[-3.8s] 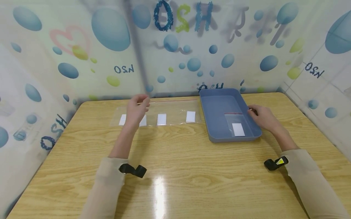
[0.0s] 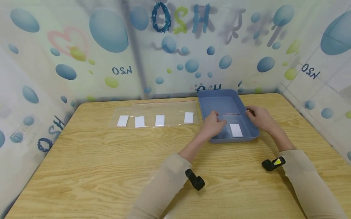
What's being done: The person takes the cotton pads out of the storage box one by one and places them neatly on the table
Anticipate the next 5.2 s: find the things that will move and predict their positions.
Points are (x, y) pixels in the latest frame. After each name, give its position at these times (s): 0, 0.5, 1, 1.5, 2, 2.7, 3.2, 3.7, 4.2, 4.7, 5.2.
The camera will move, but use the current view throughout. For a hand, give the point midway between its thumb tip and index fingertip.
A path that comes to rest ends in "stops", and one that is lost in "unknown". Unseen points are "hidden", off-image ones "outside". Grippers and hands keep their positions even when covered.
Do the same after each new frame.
clear zip bag with white cotton pad: (235, 126) (235, 126) (235, 126) (237, 126) (237, 125) (236, 125) (237, 124) (240, 121) (236, 120) (230, 120) (224, 122)
left hand: (220, 117) (222, 120) (225, 124) (228, 124) (227, 122) (228, 123) (230, 122) (231, 119) (227, 119) (219, 120) (213, 121)

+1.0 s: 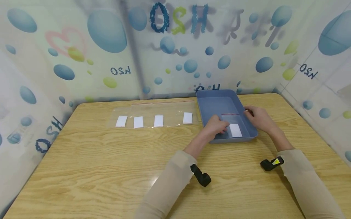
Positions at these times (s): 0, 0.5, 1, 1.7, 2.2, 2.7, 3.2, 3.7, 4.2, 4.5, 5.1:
clear zip bag with white cotton pad: (234, 126) (235, 126) (235, 125) (235, 125) (236, 124) (239, 121) (235, 120) (229, 120) (223, 122) (219, 122) (209, 124)
left hand: (224, 124) (227, 124) (226, 122) (227, 123) (229, 122) (229, 119) (225, 119) (218, 120) (212, 121) (208, 122) (198, 125)

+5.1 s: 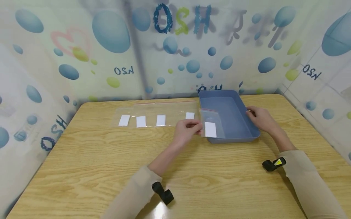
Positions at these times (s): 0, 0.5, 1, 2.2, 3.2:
clear zip bag with white cotton pad: (211, 124) (201, 127) (194, 127) (179, 136) (176, 140)
left hand: (200, 125) (190, 127) (183, 128) (168, 137) (164, 142)

